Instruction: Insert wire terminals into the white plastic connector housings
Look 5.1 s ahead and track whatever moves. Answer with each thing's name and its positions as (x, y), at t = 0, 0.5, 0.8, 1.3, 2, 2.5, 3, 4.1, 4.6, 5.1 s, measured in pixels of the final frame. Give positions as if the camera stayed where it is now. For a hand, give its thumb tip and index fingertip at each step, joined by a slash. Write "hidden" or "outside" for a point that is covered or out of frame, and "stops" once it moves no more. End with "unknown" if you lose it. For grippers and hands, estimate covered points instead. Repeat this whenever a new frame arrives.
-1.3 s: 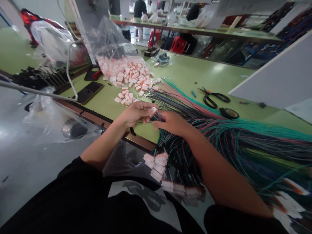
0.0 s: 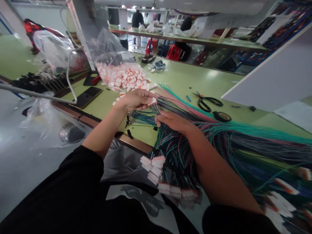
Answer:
white connector housing with attached wires: (154, 101) (156, 97) (160, 97) (181, 101) (184, 102) (178, 101) (172, 97) (175, 97) (178, 98) (177, 102)
black tape roll: (222, 117) (222, 117) (222, 117) (222, 117) (222, 117) (221, 116) (177, 105) hidden (173, 104) (163, 97)
left hand: (156, 101)/(158, 98) (161, 108)/(160, 116) (163, 106)/(160, 114) (174, 111)/(174, 115) (172, 114)/(172, 113) (170, 112)/(169, 110) (167, 110)/(165, 107) (169, 108)/(167, 111) (169, 105)/(167, 108) (171, 107)/(166, 108)
right hand: (156, 116)/(158, 124) (158, 111)/(159, 119) (159, 114)/(158, 118) (173, 103)/(172, 102) (175, 103)/(175, 105) (218, 116)/(219, 115) (178, 110)/(174, 105) (169, 107)/(170, 109) (170, 107)/(166, 107) (169, 106)/(165, 102)

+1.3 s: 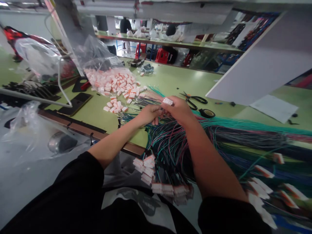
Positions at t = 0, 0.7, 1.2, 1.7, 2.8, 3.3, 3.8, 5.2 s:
white connector housing with attached wires: (168, 101) (171, 102) (165, 102) (159, 98) (162, 97) (165, 98) (164, 102) (161, 98)
black tape roll: (207, 113) (207, 113) (205, 113) (164, 105) hidden (160, 105) (149, 99) hidden
left hand: (162, 111)/(162, 115) (161, 114)/(161, 113) (159, 112)/(158, 110) (156, 111)/(153, 108) (157, 108)/(156, 111) (157, 106)/(155, 108) (159, 107)/(155, 108) (156, 105)/(156, 108)
right hand: (160, 104)/(159, 102) (163, 104)/(163, 105) (203, 113)/(204, 111) (165, 110)/(161, 105) (158, 107)/(158, 110) (158, 108)/(155, 107) (157, 107)/(153, 103) (156, 108)/(153, 111)

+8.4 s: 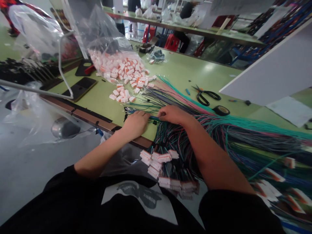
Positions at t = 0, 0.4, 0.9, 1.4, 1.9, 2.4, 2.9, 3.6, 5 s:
left hand: (145, 121)/(148, 118) (147, 120)/(151, 116) (145, 124)/(148, 121) (154, 122)/(151, 114) (148, 112)/(139, 110) (142, 118)/(139, 119) (137, 112)/(135, 114) (133, 104)/(133, 102) (139, 95)/(138, 97)
right hand: (161, 118)/(158, 119) (162, 116)/(159, 117) (163, 112)/(159, 114) (159, 112)/(151, 110) (155, 113)/(147, 111) (152, 112)/(145, 108) (154, 109)/(150, 107) (149, 115)/(148, 112) (145, 121)/(139, 118)

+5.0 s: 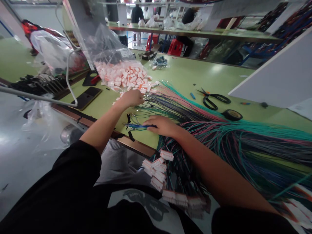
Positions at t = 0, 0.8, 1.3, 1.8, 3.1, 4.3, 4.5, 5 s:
white and orange connector housing: hidden hidden hidden (118, 99) hidden (131, 126) stops
thin green wire: hidden hidden hidden hidden (143, 132) (139, 125) stops
left hand: (141, 102)/(140, 104) (142, 105)/(143, 106) (140, 102)/(141, 104) (120, 100)/(125, 97) (138, 111)/(140, 111) (129, 132)/(135, 120) (131, 132)/(134, 119) (133, 131)/(135, 119)
right hand: (147, 127)/(141, 125) (147, 128)/(141, 125) (148, 128)/(141, 125) (146, 127)/(145, 128) (150, 129)/(151, 130) (140, 125)/(139, 125) (141, 124)/(142, 128) (144, 127)/(144, 130)

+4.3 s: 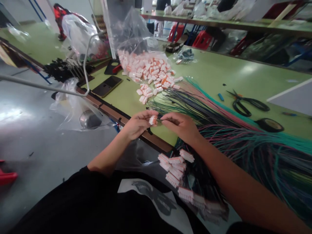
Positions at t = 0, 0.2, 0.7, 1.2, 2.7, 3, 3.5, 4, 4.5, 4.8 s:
white and orange connector housing: (153, 120) (153, 120) (154, 119) (155, 118) (155, 127) (156, 122) (155, 120) (156, 120) (157, 120) (158, 125)
thin green wire: (161, 121) (161, 121) (161, 122) (162, 122) (167, 132) (167, 129) hidden hidden hidden (168, 133)
thin blue wire: hidden hidden hidden hidden (173, 121) (166, 117) (161, 123) (161, 124) (161, 125) (167, 129)
left hand: (150, 126)/(158, 115) (152, 126)/(157, 114) (154, 126)/(157, 114) (158, 123)/(158, 113) (156, 135)/(159, 124) (157, 126)/(159, 119) (157, 124)/(157, 116) (161, 126)/(159, 118) (162, 125)/(160, 117) (161, 130)/(162, 123)
right hand: (162, 121)/(160, 121) (164, 121)/(164, 124) (166, 124)/(165, 127) (166, 122)/(165, 126) (182, 119)/(181, 120) (170, 117)/(168, 117) (165, 123)/(164, 127) (165, 125)/(163, 128) (163, 124)/(163, 129) (169, 120)/(166, 123)

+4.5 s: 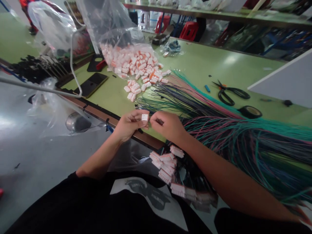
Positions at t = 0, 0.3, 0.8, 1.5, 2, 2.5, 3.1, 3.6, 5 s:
white and orange connector housing: (145, 118) (146, 122) (147, 128) (146, 124) (144, 118) (143, 118) (144, 118) (144, 118) (141, 118)
thin green wire: hidden (157, 129) (158, 134) (158, 132) (154, 127) (154, 126) (153, 125) (151, 125) (155, 127)
thin blue wire: (150, 122) (156, 126) (158, 130) hidden hidden hidden hidden hidden (155, 124)
thin gray wire: hidden hidden hidden (163, 103) (149, 116) (153, 119) (152, 120) (151, 120) (156, 118)
left hand: (150, 123)/(149, 114) (150, 127)/(150, 120) (149, 134)/(152, 128) (150, 130)/(151, 123) (148, 123)/(147, 114) (148, 122)/(145, 115) (149, 123)/(145, 116) (149, 123)/(145, 116) (142, 122)/(143, 115)
right hand: (153, 121)/(153, 126) (158, 115)/(156, 119) (170, 112)/(169, 115) (166, 105)/(163, 104) (152, 117)/(148, 118) (161, 118)/(159, 121) (157, 117)/(157, 122) (156, 118)/(156, 125) (190, 108)/(187, 109)

